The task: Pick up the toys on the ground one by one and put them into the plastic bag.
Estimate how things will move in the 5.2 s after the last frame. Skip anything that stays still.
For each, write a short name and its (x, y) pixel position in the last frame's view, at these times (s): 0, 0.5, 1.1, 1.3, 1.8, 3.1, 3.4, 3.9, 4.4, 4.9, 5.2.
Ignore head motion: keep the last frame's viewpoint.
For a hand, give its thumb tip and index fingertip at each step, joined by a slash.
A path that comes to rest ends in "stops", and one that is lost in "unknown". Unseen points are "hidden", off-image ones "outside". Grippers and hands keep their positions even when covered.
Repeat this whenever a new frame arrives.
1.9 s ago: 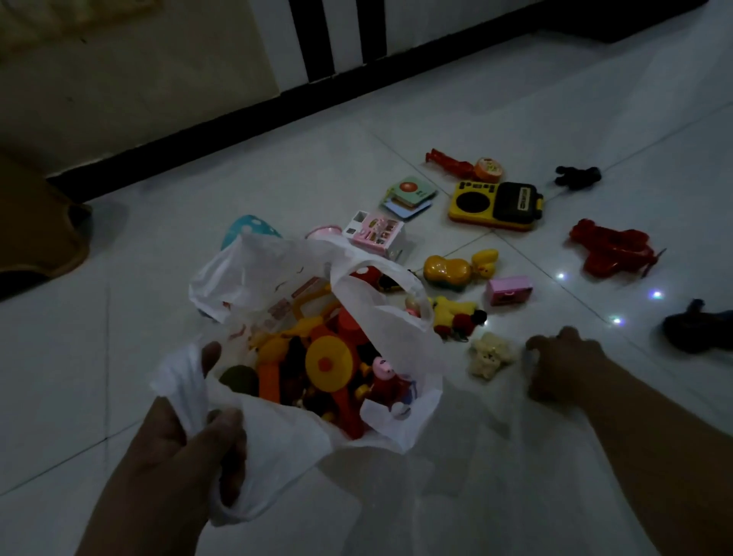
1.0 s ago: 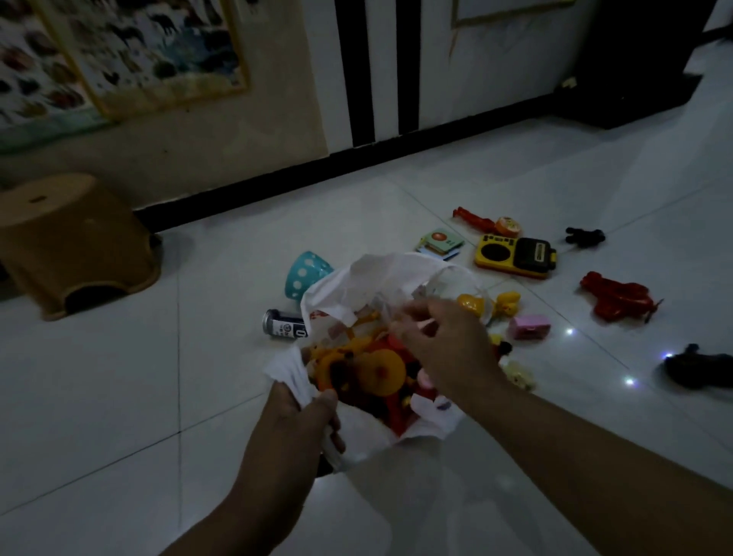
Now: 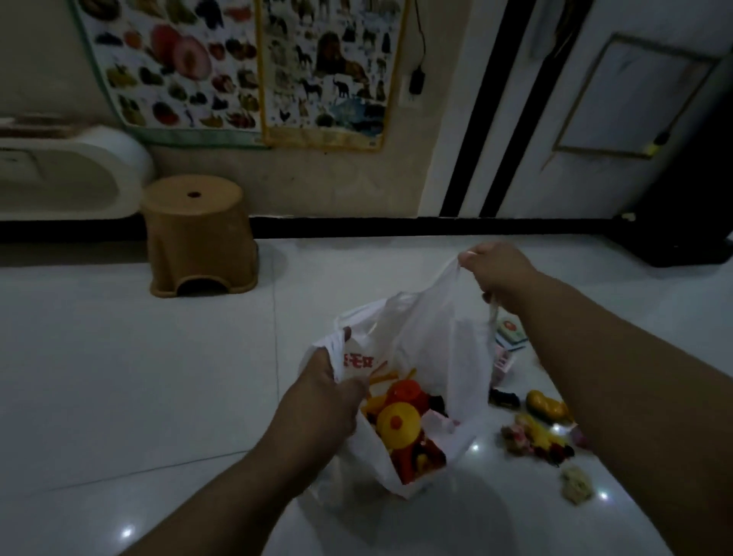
white plastic bag: (407, 373) (340, 339) (407, 340) (413, 345) (401, 352) (395, 365) (407, 357) (386, 351) (427, 346) (424, 359) (422, 364)
dark bottle with label: (405, 378) (405, 378) (405, 378) (411, 372) (424, 367) (472, 329) stops
teal perforated scoop with navy handle: (423, 338) (423, 338) (423, 338) (423, 338) (423, 338) (423, 338) (423, 338) (423, 338) (416, 341) (432, 327) (472, 262)
left hand: (368, 366)/(366, 339) (345, 368)/(323, 350) (384, 363)/(404, 337) (412, 368)/(393, 341) (378, 386)/(369, 354) (404, 374)/(389, 342) (422, 374)/(417, 347) (404, 372)/(392, 357) (430, 366)/(404, 346) (424, 383)/(404, 374) (408, 379)/(401, 369)
right hand: (460, 250)/(455, 258) (381, 248)/(380, 253) (425, 292)/(410, 291) (408, 377)/(401, 364) (426, 388)/(418, 369) (414, 357)/(410, 348) (418, 305)/(416, 281) (391, 297)/(395, 263) (449, 379)/(445, 367) (453, 359)/(453, 363) (518, 293)/(509, 288)

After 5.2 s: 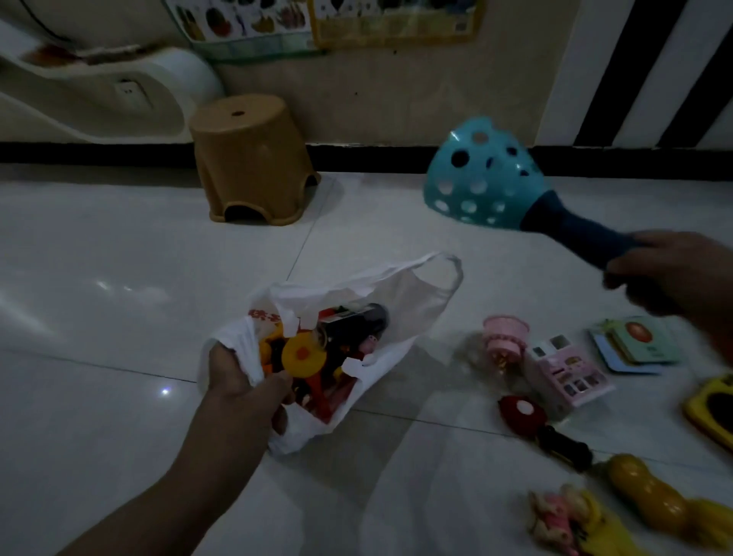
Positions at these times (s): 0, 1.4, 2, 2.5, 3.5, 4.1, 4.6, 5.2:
white plastic bag: (326, 350) (290, 336) (302, 340) (307, 341) (274, 363) (301, 359) (388, 288) (428, 294)
teal perforated scoop with navy handle: (510, 193) (336, 267) (483, 343) stops
pink toy cake: (505, 339) (505, 339) (505, 339) (483, 334) (411, 360) stops
left hand: (289, 366)/(270, 347) (259, 367)/(256, 328) (270, 364)/(266, 330) (269, 381)/(253, 342) (242, 362)/(235, 330) (235, 362)/(237, 319) (298, 278)/(304, 255) (369, 273)/(355, 238)
right hand: (607, 266)/(593, 254) (368, 235)/(390, 228) (503, 371)/(521, 353) (468, 351)/(495, 320) (356, 339)/(363, 319) (430, 294)/(420, 289) (483, 153)/(480, 137) (530, 353)/(538, 336)

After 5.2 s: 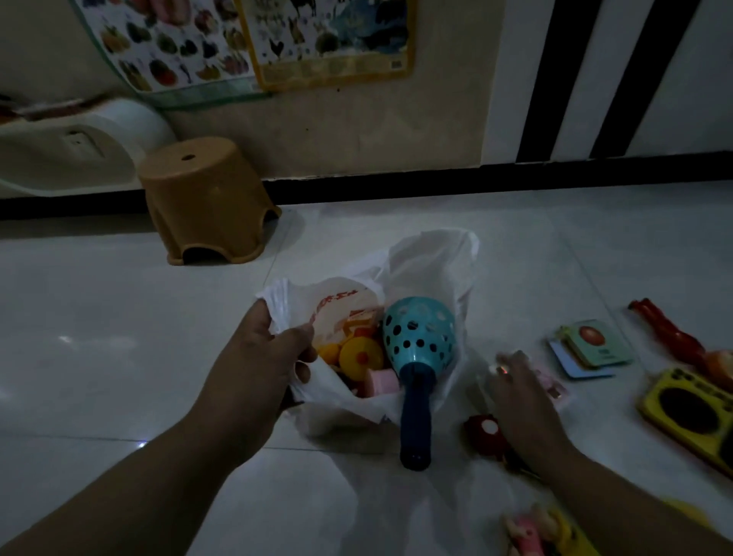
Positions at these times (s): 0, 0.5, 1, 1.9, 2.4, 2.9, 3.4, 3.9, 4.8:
white plastic bag: (366, 332) (363, 352) (361, 353) (342, 364) (353, 374) (352, 380) (359, 377) (358, 374) (353, 377)
red and black toy: (493, 440) (493, 444) (489, 436) (355, 321) (339, 338) stops
pink and yellow small dolls: (544, 533) (544, 533) (544, 533) (544, 533) (544, 533) (515, 539) outside (568, 540) (580, 548)
left hand: (303, 319)/(289, 283) (291, 348)/(283, 309) (285, 353)/(284, 317) (286, 361)/(283, 331) (295, 371)/(294, 334) (285, 376)/(283, 338) (290, 366)/(297, 339) (288, 370)/(292, 332) (291, 369)/(286, 330)
right hand: (483, 376)/(491, 356) (514, 456)/(511, 426) (475, 434)/(477, 426) (340, 319)/(354, 307) (513, 467)/(500, 438) (493, 551)/(504, 514) outside outside/(572, 550) (559, 546)/(582, 540)

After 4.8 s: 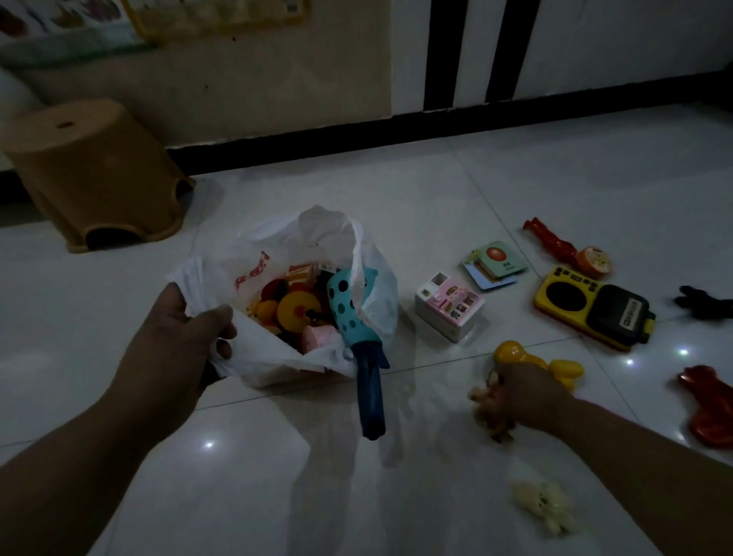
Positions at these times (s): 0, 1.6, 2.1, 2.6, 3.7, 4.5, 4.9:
white plastic bag: (286, 300) (290, 304) (282, 309) (277, 312) (295, 304) (277, 298) (268, 301)
pink and yellow small dolls: (493, 407) (281, 306) stops
yellow-orange gourd-shaped toy: (536, 363) (536, 363) (506, 370) (499, 384) (483, 405) (264, 288) (266, 300)
left hand: (224, 299)/(213, 268) (216, 308)/(216, 303) unknown
right hand: (474, 404)/(490, 394) (515, 370)/(522, 321) (482, 393)/(488, 346) (479, 399)/(504, 374) (471, 419)/(490, 389) (249, 273)/(271, 289) (280, 258)/(286, 233)

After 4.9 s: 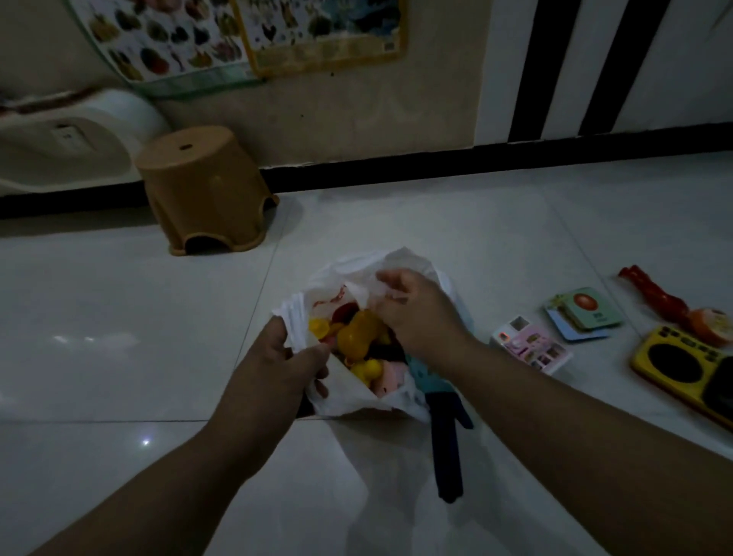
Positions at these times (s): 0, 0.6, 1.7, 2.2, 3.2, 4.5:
white plastic bag: (361, 338) (381, 336) (368, 337) (382, 336) (523, 313) (496, 319)
pink and white printed box: (531, 347) (519, 349) (327, 314) (476, 319) stops
small pink block toy: (728, 522) (728, 522) (728, 522) (728, 522) (728, 522) (602, 361)
small cream plush toy: outside outside outside outside outside (595, 413)
left hand: (325, 339)/(323, 314) (318, 344)/(319, 317) (325, 341)/(323, 319) (332, 309)/(336, 293) (476, 276)/(486, 272) (449, 299)/(449, 281)
right hand: (371, 293)/(376, 267) (507, 391)/(532, 350) (314, 335)/(331, 300) (440, 259)/(443, 265) (648, 424)/(634, 386) (597, 419)/(606, 358)

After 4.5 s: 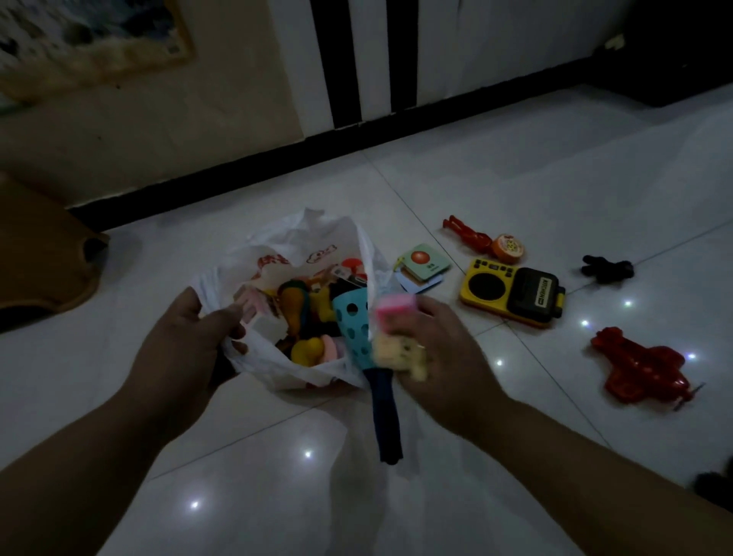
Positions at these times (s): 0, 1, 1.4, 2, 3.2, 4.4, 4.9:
white plastic bag: (292, 304) (336, 314) (375, 303) (376, 281) (354, 310) (331, 319) (352, 310)
small pink block toy: (395, 310) (355, 296) (355, 296) (355, 296) (355, 296) hidden hidden
small cream plush toy: (401, 354) (345, 332) stops
yellow and black toy radio: (512, 291) (512, 291) (512, 291) (504, 312) (535, 266) (333, 290) (333, 290)
left hand: (234, 301)/(239, 283) (318, 284)/(329, 270) (366, 284)/(387, 262) (365, 289)/(384, 255) (328, 332)/(329, 301) (317, 324)/(323, 301) (330, 334)/(329, 316)
right hand: (387, 361)/(377, 309) (495, 347)/(487, 318) (524, 334)/(544, 298) (505, 316)/(511, 310) (563, 262)/(571, 258) (374, 251)/(369, 233) (516, 307)/(514, 288)

